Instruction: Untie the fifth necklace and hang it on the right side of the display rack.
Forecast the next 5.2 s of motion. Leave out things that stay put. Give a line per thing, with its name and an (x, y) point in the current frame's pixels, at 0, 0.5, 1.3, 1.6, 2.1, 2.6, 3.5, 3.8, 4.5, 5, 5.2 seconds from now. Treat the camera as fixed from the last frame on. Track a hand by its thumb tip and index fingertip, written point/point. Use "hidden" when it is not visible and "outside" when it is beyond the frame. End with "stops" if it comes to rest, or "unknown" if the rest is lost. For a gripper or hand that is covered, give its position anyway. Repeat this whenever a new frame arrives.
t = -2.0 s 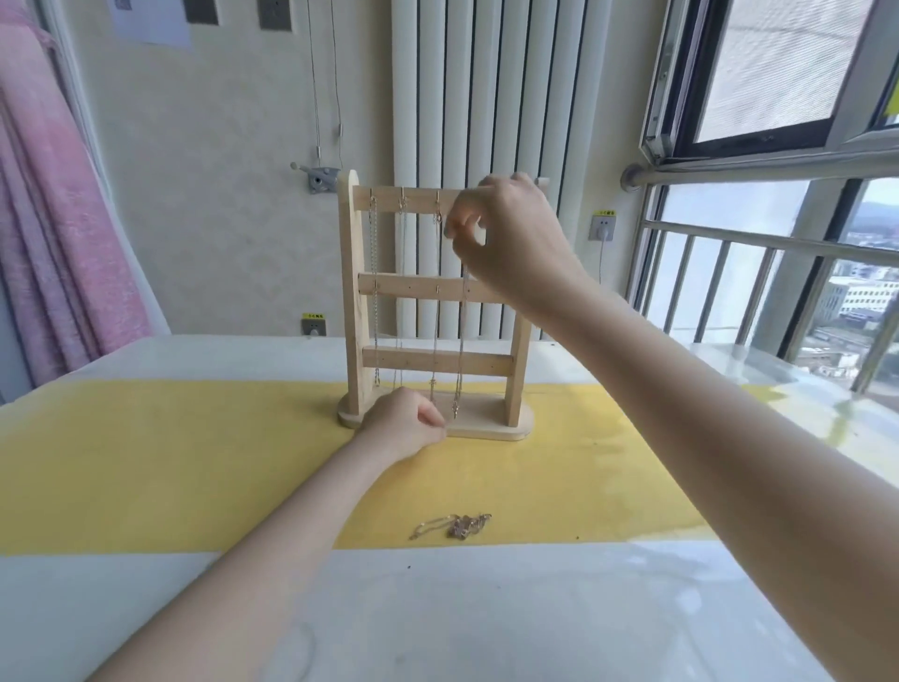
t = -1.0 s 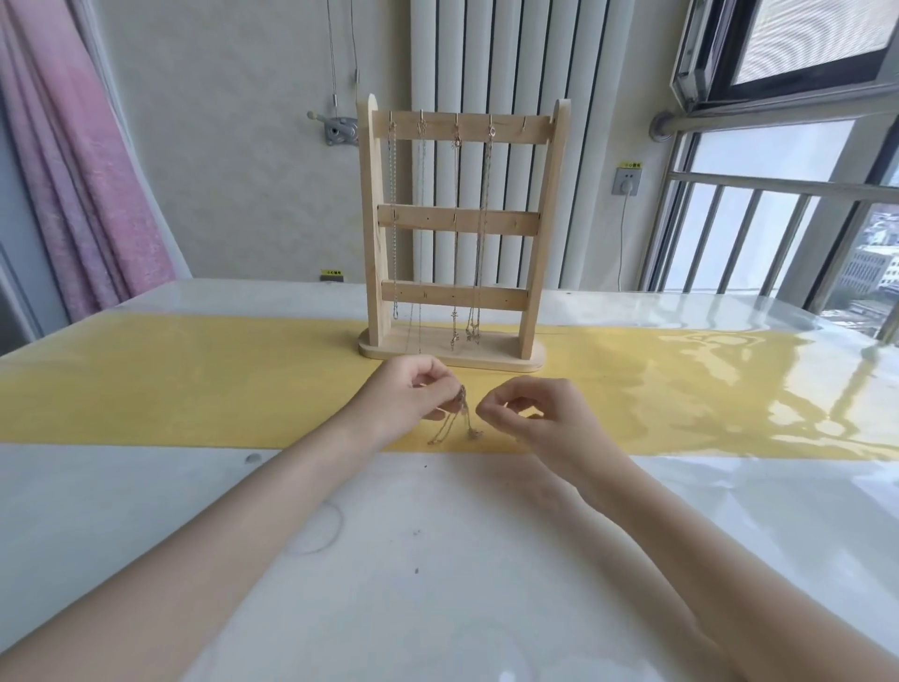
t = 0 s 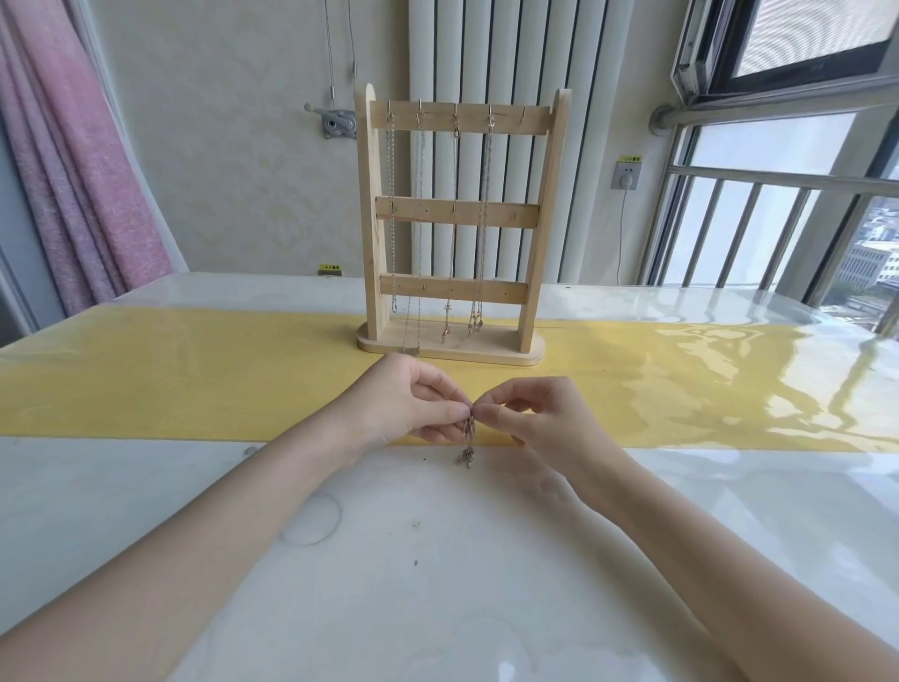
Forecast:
tangled silver pendant necklace: (469, 433) (475, 434) (479, 431) (472, 430) (474, 437) (491, 425) (488, 433) (481, 427) (487, 426) (478, 425) (486, 427)
left hand: (471, 413)/(474, 412) (470, 411)/(472, 415) (484, 411)/(487, 414) (475, 403)/(479, 410) (486, 417)/(483, 423) (489, 403)/(491, 387) (491, 421)/(492, 412) (483, 406)/(473, 401) (485, 418)/(491, 405) (485, 398)/(477, 401) (493, 413)/(480, 413)
right hand: (468, 406)/(472, 419) (483, 413)/(486, 428) (482, 402)/(485, 424) (472, 406)/(469, 408) (476, 424)/(486, 432) (489, 405)/(497, 425) (491, 418)/(495, 425) (484, 412)/(501, 400) (493, 406)/(498, 385) (488, 409)/(493, 383) (497, 406)/(502, 382)

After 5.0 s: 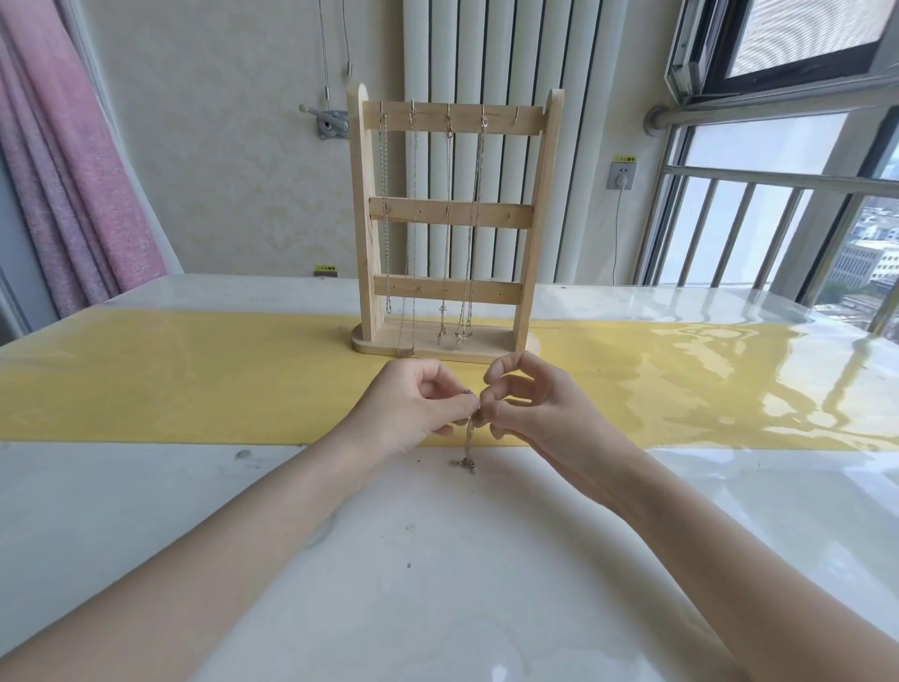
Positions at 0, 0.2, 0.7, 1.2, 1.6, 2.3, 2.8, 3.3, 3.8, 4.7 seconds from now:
tangled silver pendant necklace: (472, 427) (481, 429) (478, 416) (477, 403) (492, 409) (492, 402) (467, 397) (449, 403) (467, 411) (463, 423)
left hand: (479, 401)/(471, 403) (486, 416)/(473, 415) (465, 384)/(461, 389) (457, 364)/(455, 358) (495, 443)/(495, 422) (476, 428)/(475, 408) (449, 365)/(455, 366) (441, 355)/(444, 356) (480, 410)/(470, 405) (466, 398)/(469, 411)
right hand: (481, 411)/(486, 385) (490, 408)/(495, 384) (482, 409)/(488, 400) (479, 391)/(484, 398) (501, 382)/(501, 392) (515, 371)/(519, 363) (475, 414)/(470, 409) (460, 430)/(453, 425) (468, 406)/(466, 422) (480, 416)/(486, 429)

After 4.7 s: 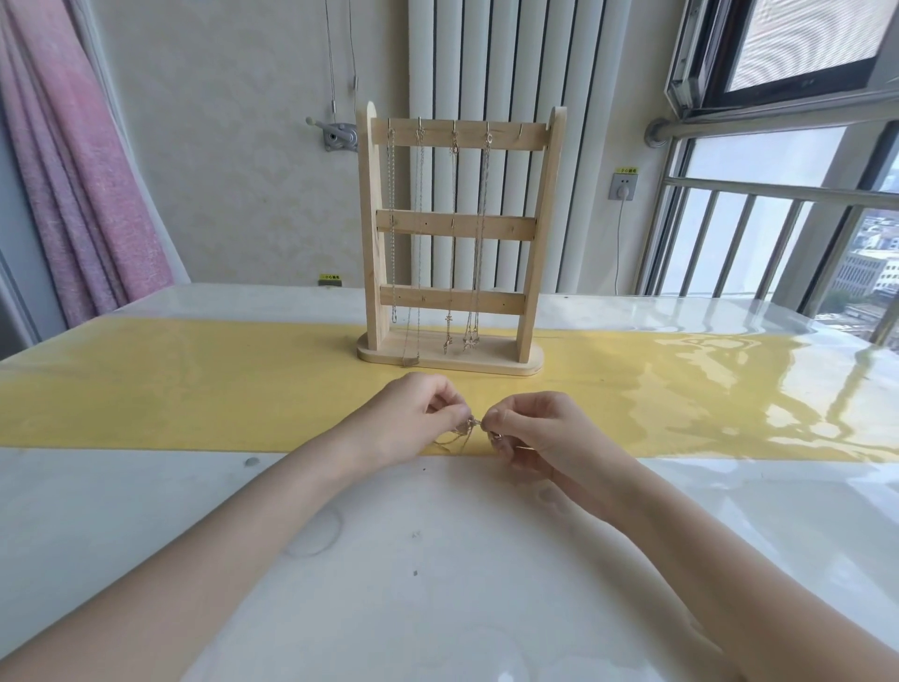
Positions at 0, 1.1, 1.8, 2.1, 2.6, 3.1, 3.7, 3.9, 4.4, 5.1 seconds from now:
tangled silver pendant necklace: (468, 432) (467, 441) (475, 456) (485, 475) (476, 444) (475, 438) (485, 434) (486, 439) (486, 428) (481, 439)
left hand: (471, 407)/(474, 419) (485, 419)/(469, 401) (488, 429)/(464, 403) (490, 455)/(479, 423) (473, 425)/(486, 425) (472, 412)/(472, 416) (479, 415)/(491, 417) (494, 417)/(494, 420) (489, 395)/(491, 399) (482, 403)/(478, 409)
right hand: (484, 424)/(491, 438) (469, 424)/(484, 430) (481, 450)/(496, 456) (494, 466)/(505, 471) (491, 431)/(501, 416) (485, 433)/(478, 427) (492, 410)/(506, 434) (492, 414)/(503, 435) (493, 416)/(500, 426) (483, 428)/(500, 444)

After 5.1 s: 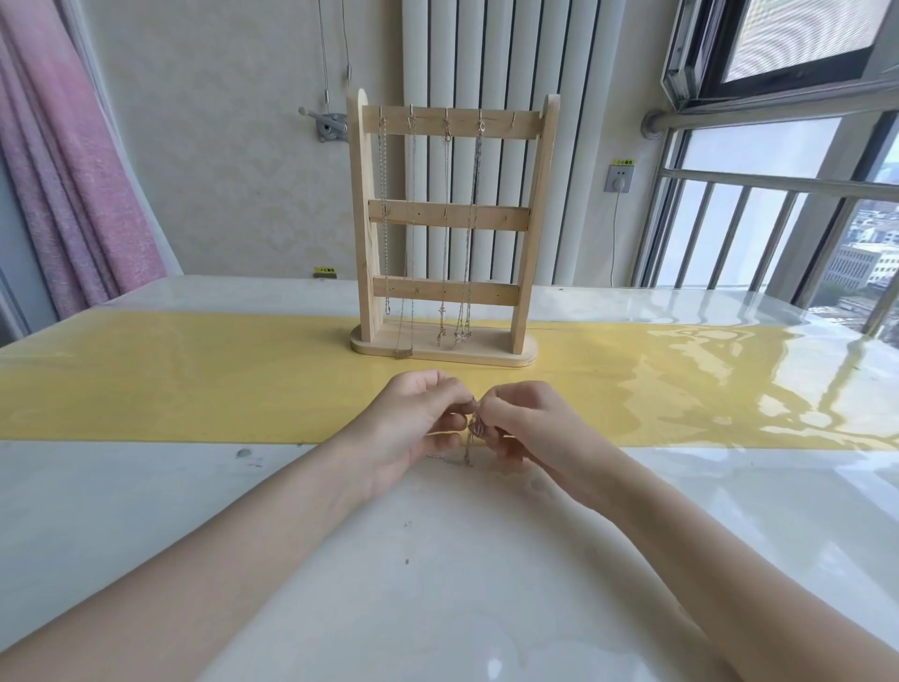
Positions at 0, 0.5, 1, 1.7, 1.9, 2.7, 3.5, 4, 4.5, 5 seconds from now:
tangled silver pendant necklace: (473, 429) (481, 433) (466, 410) (464, 401) (466, 405) (466, 421) (463, 432) (464, 429) stops
left hand: (474, 393)/(470, 400) (476, 419)/(474, 416) (464, 379)/(466, 379) (449, 368)/(447, 371) (451, 368)/(449, 367) (466, 388)/(463, 389) (471, 400)/(470, 406) (482, 403)/(478, 408) (479, 420)/(468, 417) (474, 400)/(475, 413)
right hand: (475, 418)/(492, 434) (482, 408)/(496, 394) (477, 407)/(466, 414) (490, 379)/(495, 385) (486, 381)/(499, 388) (480, 393)/(480, 397) (470, 405)/(476, 417) (477, 407)/(480, 409) (478, 409)/(494, 417) (476, 406)/(486, 411)

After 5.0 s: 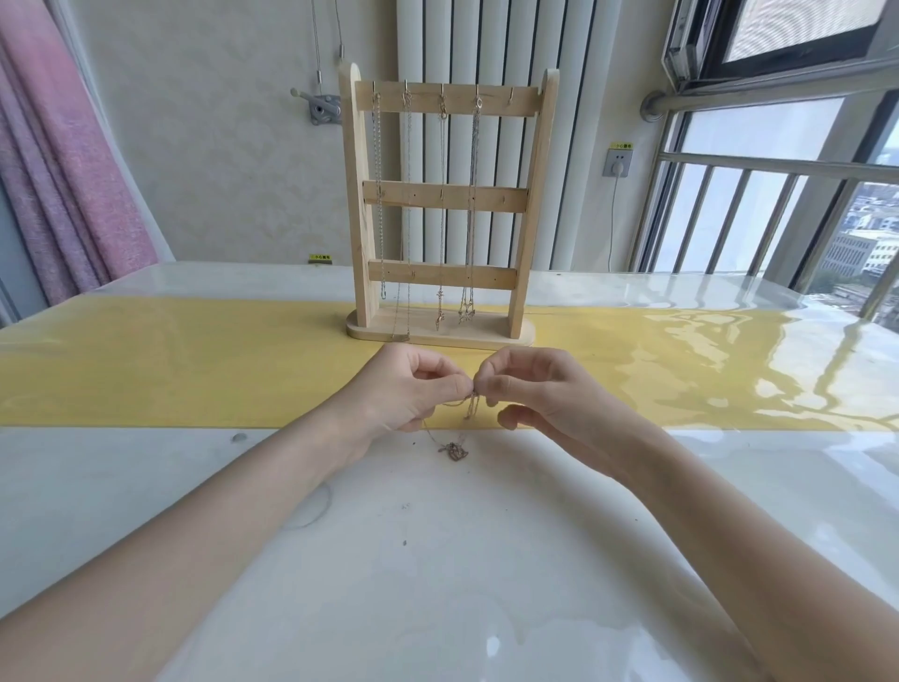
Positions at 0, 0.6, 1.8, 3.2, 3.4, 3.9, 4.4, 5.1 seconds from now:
left hand: (471, 382)/(472, 396) (474, 394)/(468, 396) (460, 377)/(458, 393) (455, 367)/(455, 374) (484, 399)/(484, 393) (483, 398)/(478, 394) (469, 371)/(465, 371) (456, 374)/(458, 377)
right hand: (473, 389)/(483, 393) (473, 392)/(505, 362) (483, 403)/(482, 413) (482, 394)/(489, 401) (484, 396)/(489, 402) (488, 384)/(511, 385) (472, 391)/(479, 395) (480, 380)/(488, 389)

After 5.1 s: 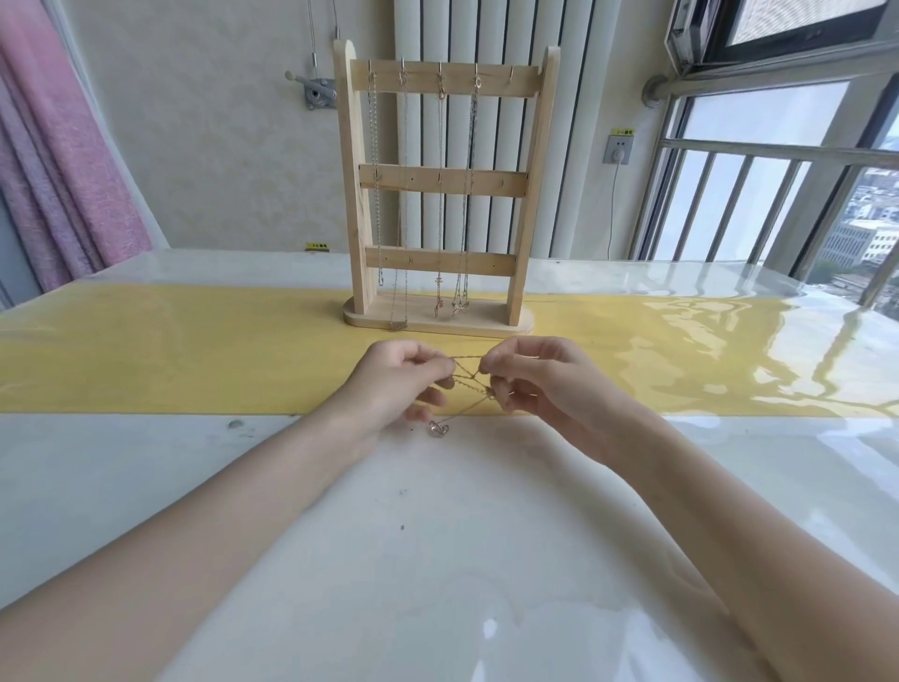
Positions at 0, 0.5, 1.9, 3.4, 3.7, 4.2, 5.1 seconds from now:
left hand: (454, 360)/(456, 363) (487, 378)/(486, 393) (468, 380)/(462, 385) (487, 404)/(479, 406) (494, 414)/(491, 415) (496, 431)/(497, 436) (461, 382)/(466, 404)
right hand: (479, 365)/(486, 374) (502, 331)/(505, 339) (495, 351)/(506, 357) (495, 338)/(499, 347) (491, 339)/(495, 348) (492, 336)/(495, 345) (502, 321)/(506, 332)

